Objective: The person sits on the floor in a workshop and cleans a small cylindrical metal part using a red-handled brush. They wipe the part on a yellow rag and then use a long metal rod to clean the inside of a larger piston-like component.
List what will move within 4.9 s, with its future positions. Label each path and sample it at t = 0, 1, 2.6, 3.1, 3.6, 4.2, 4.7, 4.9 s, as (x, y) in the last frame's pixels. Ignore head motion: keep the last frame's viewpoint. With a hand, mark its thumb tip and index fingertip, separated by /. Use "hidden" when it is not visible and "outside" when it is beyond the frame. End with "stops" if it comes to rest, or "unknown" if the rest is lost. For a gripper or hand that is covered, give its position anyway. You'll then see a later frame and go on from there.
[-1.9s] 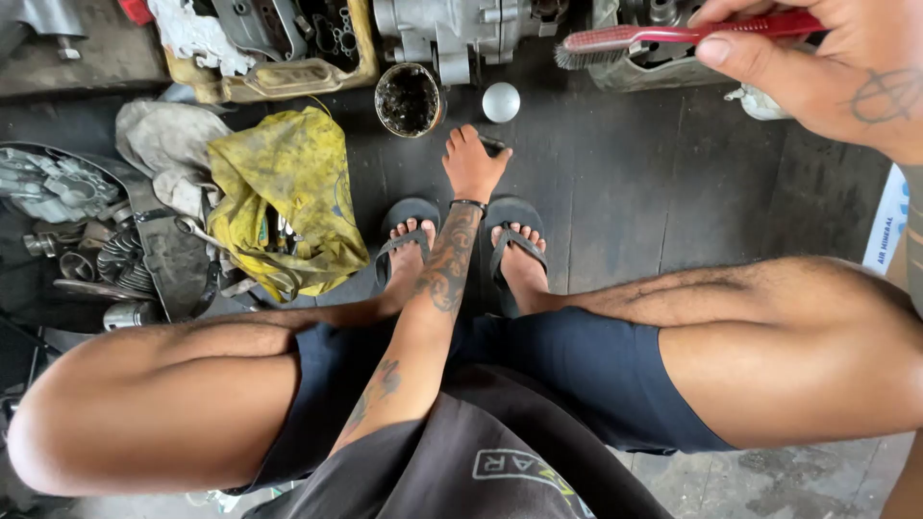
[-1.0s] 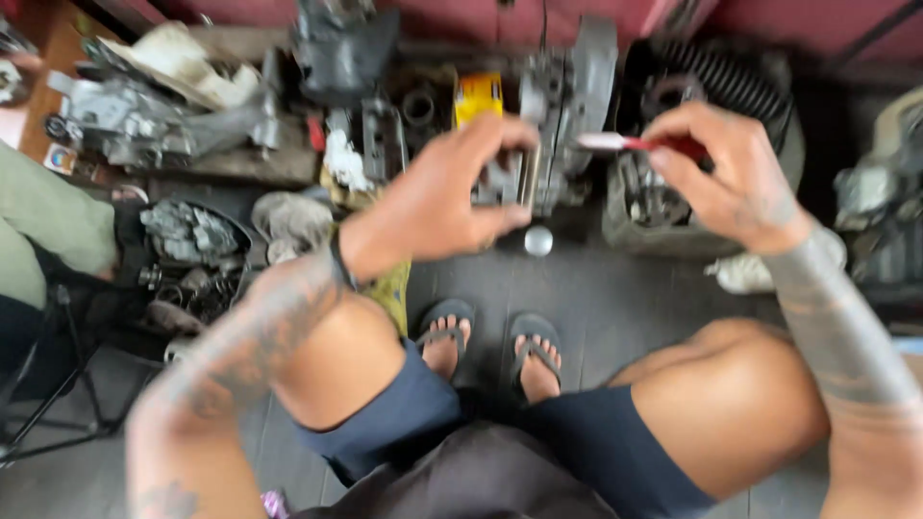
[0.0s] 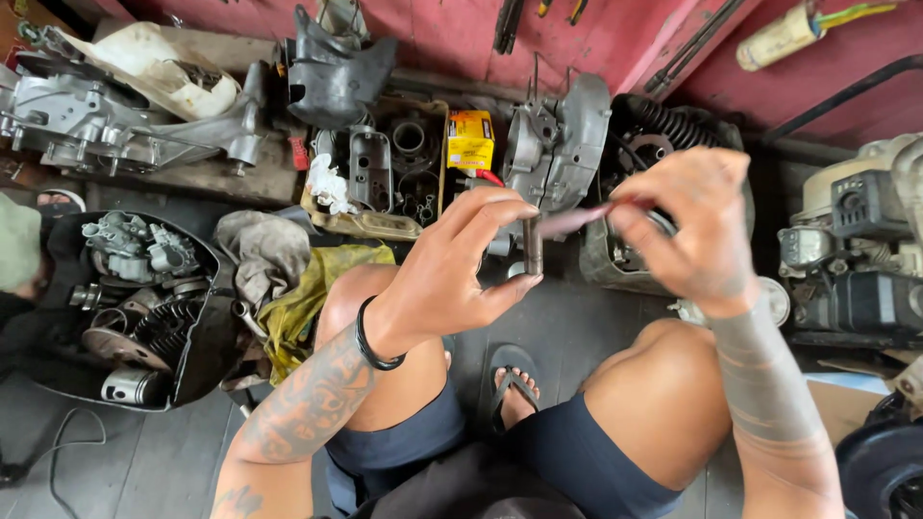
red-handled brush: (598, 213) (595, 224) hidden (614, 218) (550, 248) (570, 231) (576, 233) (598, 222)
small cylindrical metal pin: (532, 245) (535, 250) (368, 245) (440, 212) (484, 226) (501, 211) (548, 206) (543, 218)
left hand: (526, 280)/(531, 213) (532, 285)/(536, 216) (374, 274)/(345, 248) (438, 236)/(422, 203) (469, 260)/(475, 199) (493, 243)/(502, 158) (531, 238)/(559, 156) (520, 246)/(558, 166)

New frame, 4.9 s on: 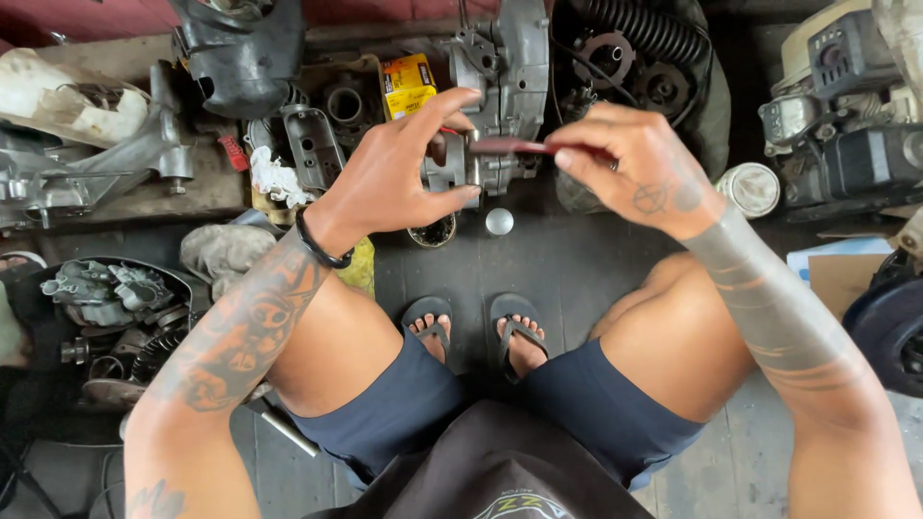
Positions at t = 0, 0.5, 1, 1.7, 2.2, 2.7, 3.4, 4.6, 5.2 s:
red-handled brush: (537, 147) (522, 184) (547, 196) (533, 199) (542, 131) (516, 207) (528, 205) (523, 195) (394, 233)
small cylindrical metal pin: (473, 159) (501, 187) (485, 187) (470, 203) (472, 201) (474, 201) (457, 207) (478, 191) (396, 268)
left hand: (459, 196)/(470, 93) (492, 221)/(508, 126) (476, 220)/(476, 134) (462, 237)/(460, 154) (465, 240)/(445, 131) (470, 240)/(460, 130) (451, 246)/(441, 158) (336, 233)/(313, 216) (269, 286)/(257, 270)
right hand: (567, 158)/(551, 145) (549, 185)/(540, 178) (580, 197)/(575, 190) (568, 202)/(562, 199) (580, 145)/(575, 141) (551, 210)/(535, 205) (556, 207)/(546, 202) (485, 167)/(488, 171) (397, 254)/(398, 256)

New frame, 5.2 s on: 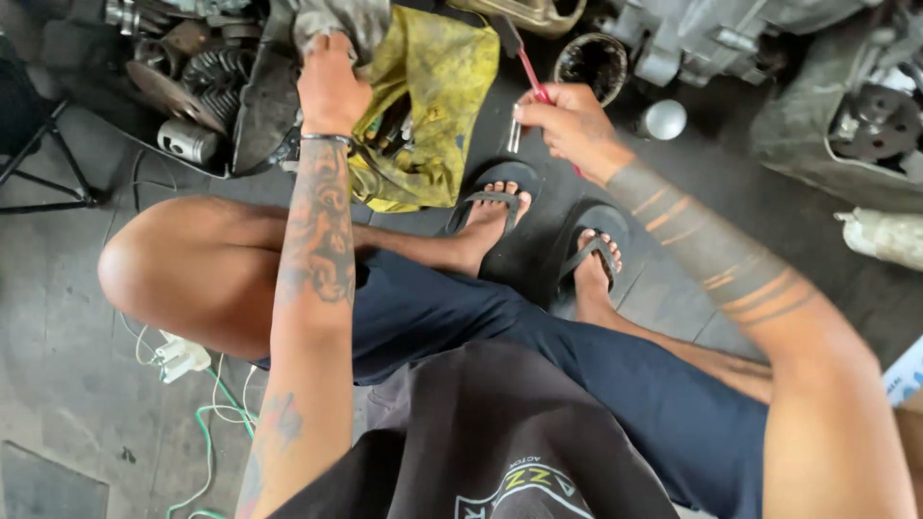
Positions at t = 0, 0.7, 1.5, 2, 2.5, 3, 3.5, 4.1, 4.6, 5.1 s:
red-handled brush: (537, 84) (584, 91) (438, 62) (442, 62) (502, 85) (493, 76) (467, 60) (466, 57) (472, 62) (506, 73)
small cylindrical metal pin: (515, 133) (557, 126) (426, 86) (425, 83) (423, 80) (421, 78) (438, 86) (447, 79) hidden hidden
yellow rag: (425, 108) (425, 108) (410, 84) (447, 71) (438, 73) (445, 81) (452, 88) (463, 91) (467, 86) (480, 72)
left hand: (350, 77)/(342, 50) (307, 53)/(287, 38) (386, 85)/(389, 82) (424, 99)/(426, 87) (439, 65)/(425, 87) (417, 59)/(413, 60) (400, 85)/(410, 89) (422, 100)/(426, 81) (434, 97)/(428, 81) (437, 76)/(432, 90)
right hand: (526, 114)/(525, 117) (565, 113)/(562, 108) (425, 89)/(429, 88) (436, 86)/(436, 98) (477, 104)/(475, 96) (468, 93)/(465, 88) (443, 87)/(455, 80) (441, 83)/(451, 71) (460, 93)/(452, 74) (485, 97)/(482, 79)

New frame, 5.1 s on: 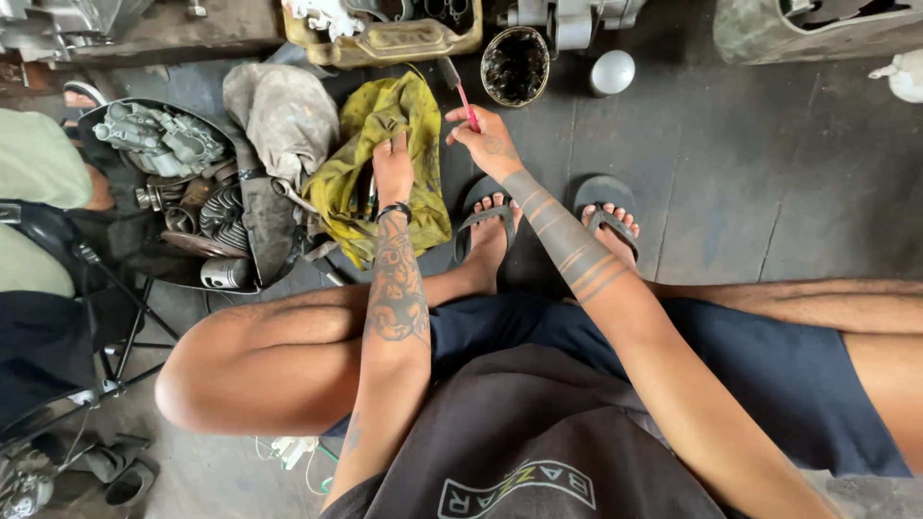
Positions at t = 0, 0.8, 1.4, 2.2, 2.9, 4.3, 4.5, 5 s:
red-handled brush: (464, 101) (486, 101) (490, 100) (468, 103) (458, 97) (458, 112) (476, 87) (467, 96)
small cylindrical metal pin: hidden hidden hidden (442, 117) (442, 136) (449, 142) (453, 129) (448, 118)
yellow rag: (381, 161) (389, 154) (396, 150) (391, 153) (397, 167) (409, 176) (412, 167) (404, 156)
left hand: (402, 133)/(406, 144) (407, 119)/(407, 136) (423, 129)/(416, 133) (439, 130)/(434, 126) (437, 129)/(420, 130) (432, 127)/(425, 130) (415, 136)/(415, 132) (433, 126)/(431, 117)
right hand: (453, 131)/(445, 116) (475, 131)/(467, 115) (477, 132)/(469, 116) (456, 135)/(455, 107) (443, 130)/(449, 127) (447, 143)/(455, 133) (458, 127)/(465, 120) (460, 133)/(458, 117)

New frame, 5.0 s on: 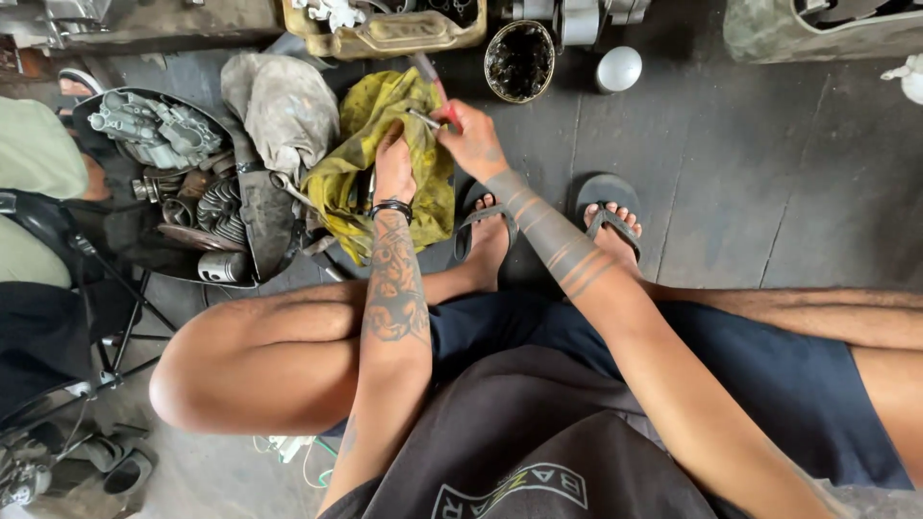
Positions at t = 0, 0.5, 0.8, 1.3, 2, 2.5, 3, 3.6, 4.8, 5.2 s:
red-handled brush: (443, 97) (458, 99) (452, 102) (450, 103) (447, 100) (434, 102) (442, 105) (439, 116) (539, 46) outside
small cylindrical metal pin: (424, 120) (444, 122) (445, 126) (441, 127) (436, 127) hidden hidden hidden (478, 91) (601, 146)
yellow rag: (382, 159) (382, 161) (376, 168) (386, 163) (394, 161) (386, 170) (391, 174) (391, 185) (372, 220) (303, 306)
left hand: (410, 128)/(409, 118) (396, 123)/(391, 114) (392, 114)/(386, 113) (416, 122)/(418, 117) (430, 125)/(428, 114) (422, 114)/(413, 112) (427, 131)/(420, 124) (419, 132)/(418, 123) (411, 162)/(408, 158) (365, 416)/(334, 372)
right hand: (437, 134)/(435, 118) (447, 129)/(444, 109) (445, 134)/(440, 116) (442, 135)/(438, 118) (441, 131)/(441, 114) (435, 131)/(440, 117) (440, 131)/(445, 123) (438, 137)/(440, 127) (488, 97)/(493, 69) (667, 176)/(670, 88)

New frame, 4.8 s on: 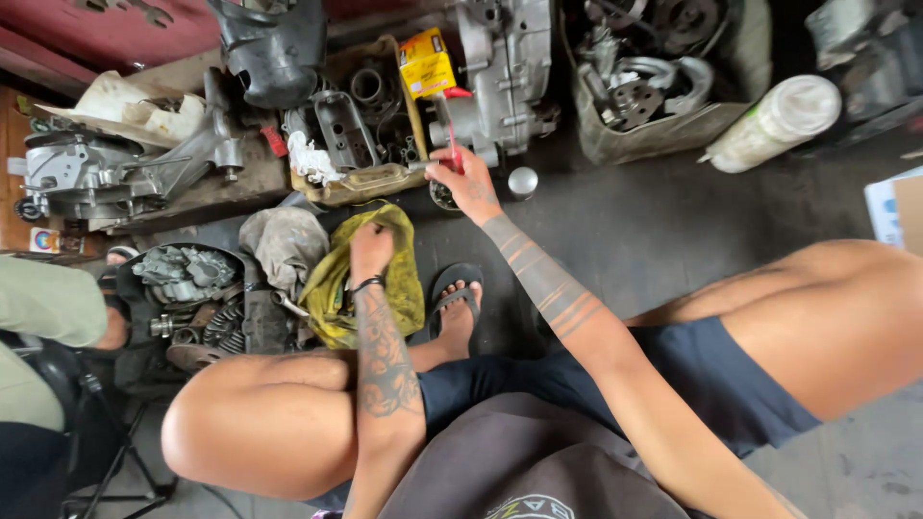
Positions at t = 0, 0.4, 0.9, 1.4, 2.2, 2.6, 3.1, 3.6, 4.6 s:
red-handled brush: (453, 141) (497, 61) (480, 61) (510, 52) (474, 77) (512, 76) (506, 103) (550, 64) (520, 100)
small cylindrical metal pin: (424, 166) (438, 106) (446, 169) (492, 129) (438, 79) (459, 93) (463, 99) (462, 103) (470, 105)
yellow rag: (361, 274) (314, 306) stops
left hand: (388, 227)/(386, 230) (367, 219)/(355, 193) (445, 242)/(382, 133) (506, 173)/(479, 83) (462, 101)/(430, 39) (481, 127)/(449, 57) (484, 133)/(454, 62) (487, 137)/(454, 63) (489, 141)/(447, 59)
right hand: (429, 167)/(431, 155) (457, 111)/(451, 89) (457, 133)/(448, 129) (493, 83)/(491, 95) (493, 86)/(475, 86) (518, 81)/(507, 83) (509, 105)/(507, 100) (549, 65)/(537, 66) (525, 99)/(518, 96)

